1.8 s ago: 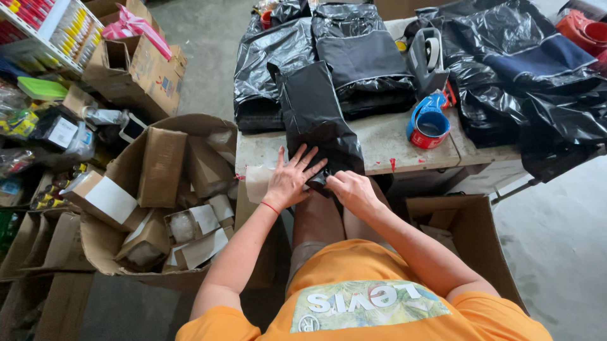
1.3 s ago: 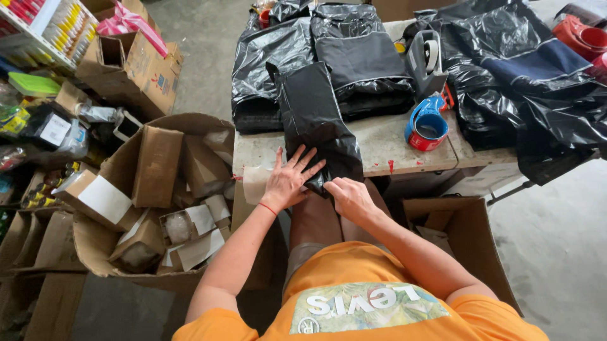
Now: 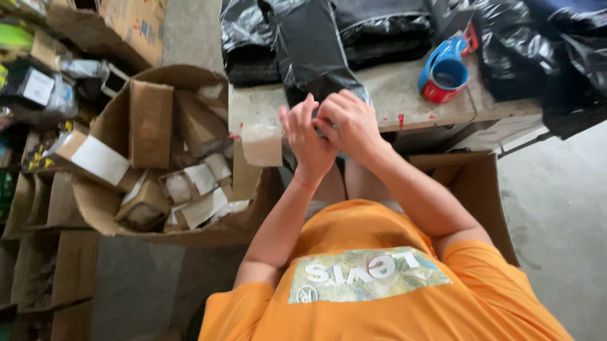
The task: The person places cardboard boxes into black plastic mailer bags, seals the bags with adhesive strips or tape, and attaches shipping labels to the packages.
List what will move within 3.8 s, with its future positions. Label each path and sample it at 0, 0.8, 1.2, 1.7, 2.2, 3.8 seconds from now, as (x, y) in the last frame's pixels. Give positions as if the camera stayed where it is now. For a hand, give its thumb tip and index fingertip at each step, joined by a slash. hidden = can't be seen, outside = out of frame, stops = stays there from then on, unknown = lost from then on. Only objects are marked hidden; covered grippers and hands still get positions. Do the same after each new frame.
black plastic mailer bag: (313, 62) (334, 101) (329, 101) (337, 89) (328, 81) (331, 86)
left hand: (335, 121)/(312, 97) (312, 93)/(309, 100) (311, 101)/(309, 108) (317, 140)/(336, 95) (306, 121)/(341, 106) (297, 62)/(289, 59)

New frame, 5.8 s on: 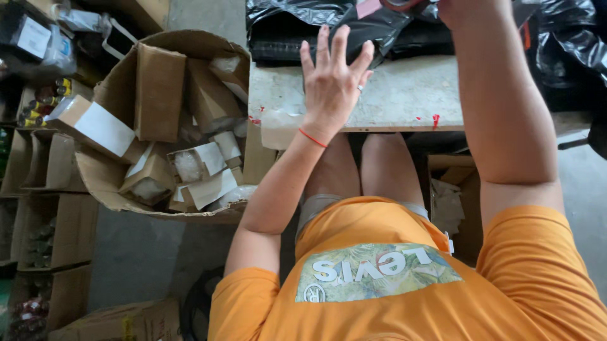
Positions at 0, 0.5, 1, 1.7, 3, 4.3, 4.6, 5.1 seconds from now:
black plastic mailer bag: (365, 33) (324, 42) (335, 46) (313, 55) (324, 41) (388, 71) stops
blue tape dispenser with red tape: hidden (362, 3) (373, 21) (370, 39) (395, 40) (471, 83) stops
white shipping label: (280, 130) (280, 130) (280, 130) (280, 130) (280, 130) (284, 142) (353, 124) (387, 97)
left hand: (369, 73)/(369, 42) (365, 70)/(365, 41) (366, 67)/(364, 49) (302, 43)/outside (329, 58)/outside (275, 137)/(245, 104) (339, 122)/(337, 100) (363, 103)/(360, 100)

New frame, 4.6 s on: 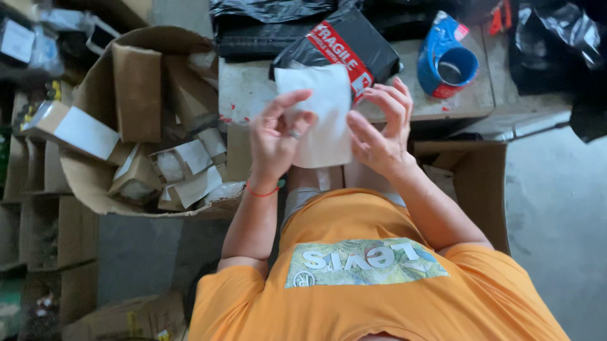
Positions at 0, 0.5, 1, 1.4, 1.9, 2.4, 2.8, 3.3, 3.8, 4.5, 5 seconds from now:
black plastic mailer bag: (340, 55) (340, 55) (340, 55) (340, 55) (340, 55) (340, 55) (340, 55) (340, 55) (340, 55) (347, 65) (353, 111)
white shipping label: (316, 114) (348, 83) (393, 88) (410, 87) (415, 82) (408, 88) (345, 63) (336, 62) (339, 65) (343, 73) (347, 105)
white label backing paper: hidden hidden hidden hidden hidden hidden (374, 36) (372, 50) (388, 76) (456, 179) hidden
left hand: (311, 110)/(307, 86) (332, 88)/(330, 85) (377, 132)/(374, 120) (374, 123)/(375, 119) (361, 119)/(361, 117) (344, 111)/(348, 112) (298, 55)/(296, 53) (295, 47)/(295, 44) (342, 67)/(336, 27) (359, 66)/(340, 12) (321, 77)/(307, 73)
right hand: (355, 119)/(351, 108) (359, 125)/(368, 112) (381, 122)/(390, 116) (385, 123)/(387, 113) (378, 129)/(388, 117) (372, 131)/(379, 124) (389, 76)/(383, 68) (376, 85)/(372, 78) (409, 97)/(400, 88) (458, 195)/(461, 192) (364, 128)/(376, 102)

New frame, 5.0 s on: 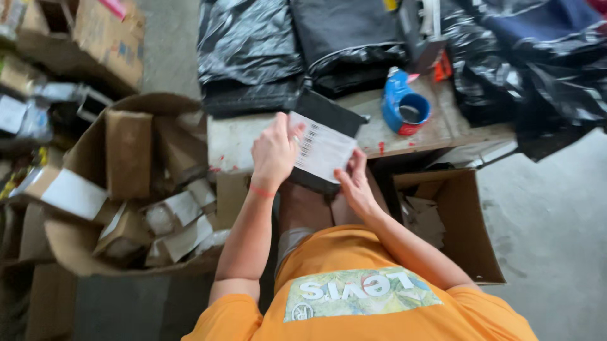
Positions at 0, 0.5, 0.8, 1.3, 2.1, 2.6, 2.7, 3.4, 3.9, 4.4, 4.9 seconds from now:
black plastic mailer bag: (322, 144) (214, 94) hidden hidden hidden hidden hidden hidden hidden hidden hidden
blue tape dispenser with red tape: (405, 104) (405, 104) (405, 104) (405, 104) (405, 104) (405, 104) (405, 104) (405, 104) (405, 104) (429, 109) (420, 104)
white shipping label: (322, 148) (215, 77) hidden hidden hidden hidden hidden hidden hidden hidden hidden
long brown cardboard box: (66, 195) (66, 195) (66, 195) (66, 195) (68, 192) (45, 145) (80, 128) (322, 149) (316, 135) (304, 127) (299, 124)
white shipping label: (74, 194) (74, 194) (74, 194) (74, 194) (77, 195) (42, 133) (42, 124) (294, 162) (236, 205) (219, 171) (232, 187)
left hand: (299, 128)/(287, 126) (186, 121)/(195, 100) (153, 95)/(141, 89) (69, 221)/(35, 229) (83, 192)/(50, 185) (61, 164)/(10, 188) (55, 162)/(8, 167) (294, 153)/(281, 137) (194, 156)/(201, 160) (201, 149)/(202, 142) (221, 179)/(225, 159)
right hand: (340, 169)/(348, 147) (299, 150)/(298, 127) (279, 166)/(279, 162) (274, 159)/(273, 157) (274, 155)/(273, 153) (277, 155)/(279, 153) (277, 144)/(276, 141) (336, 150)/(348, 108) (352, 123)/(357, 107) (391, 105)/(401, 97) (331, 152)/(341, 114)

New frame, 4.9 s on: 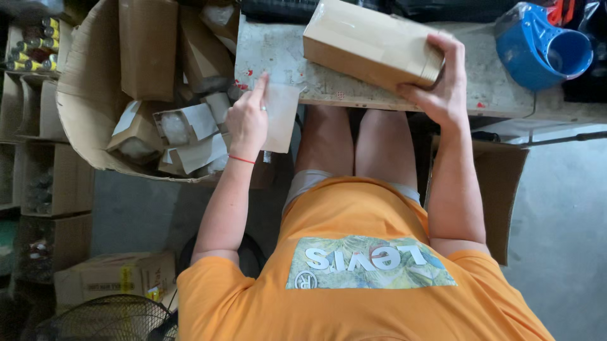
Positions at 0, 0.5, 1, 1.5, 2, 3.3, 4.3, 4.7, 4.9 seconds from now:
long brown cardboard box: (373, 45) (446, 72) (458, 71) (505, 66) (503, 65) (481, 104) (492, 87) (496, 88) (465, 103)
black plastic mailer bag: hidden hidden hidden outside outside (446, 17) (411, 17) (416, 14) (449, 19)
left hand: (257, 98)/(265, 75) (336, 26)/(335, 10) outside (421, 0)/outside outside (403, 54)/(417, 4) (375, 52)/(389, 43) (380, 56)/(410, 8) (394, 61)/(415, 2)
right hand: (399, 91)/(432, 40) (452, 126)/(503, 89) (451, 139)/(508, 100) (512, 139)/(522, 110) (519, 135)/(523, 106) (524, 161)/(530, 118) (504, 139)/(548, 112) (536, 150)/(548, 113) (515, 148)/(517, 109)

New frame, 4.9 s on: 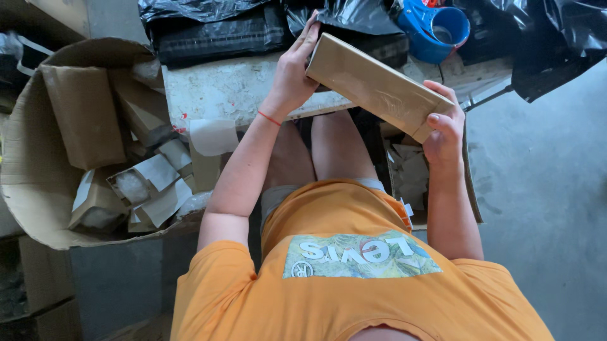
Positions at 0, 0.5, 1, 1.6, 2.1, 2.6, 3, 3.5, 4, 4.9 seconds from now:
long brown cardboard box: (381, 87) (388, 86) (408, 73) (398, 79) (367, 80) (370, 84) hidden hidden hidden hidden
black plastic mailer bag: (351, 24) (344, 8) (359, 17) (348, 34) (317, 35) (323, 39) (360, 25) (334, 29) (307, 53) (301, 37)
left hand: (319, 68)/(318, 16) (317, 78)/(331, 26) (352, 103)/(379, 55) (348, 125)/(378, 86) (335, 108)/(323, 81) (327, 110)/(314, 71) (351, 113)/(378, 87) (353, 126)/(380, 104) (351, 138)/(374, 117) (214, 17)/(201, 2)
right hand: (437, 116)/(431, 83) (427, 120)/(448, 78) (413, 105)/(448, 67) (387, 90)/(417, 59) (349, 99)/(379, 59) (348, 99)/(382, 70) (378, 79)/(406, 66) (366, 70)/(375, 66) (355, 71)/(357, 52) (359, 86)/(361, 79)

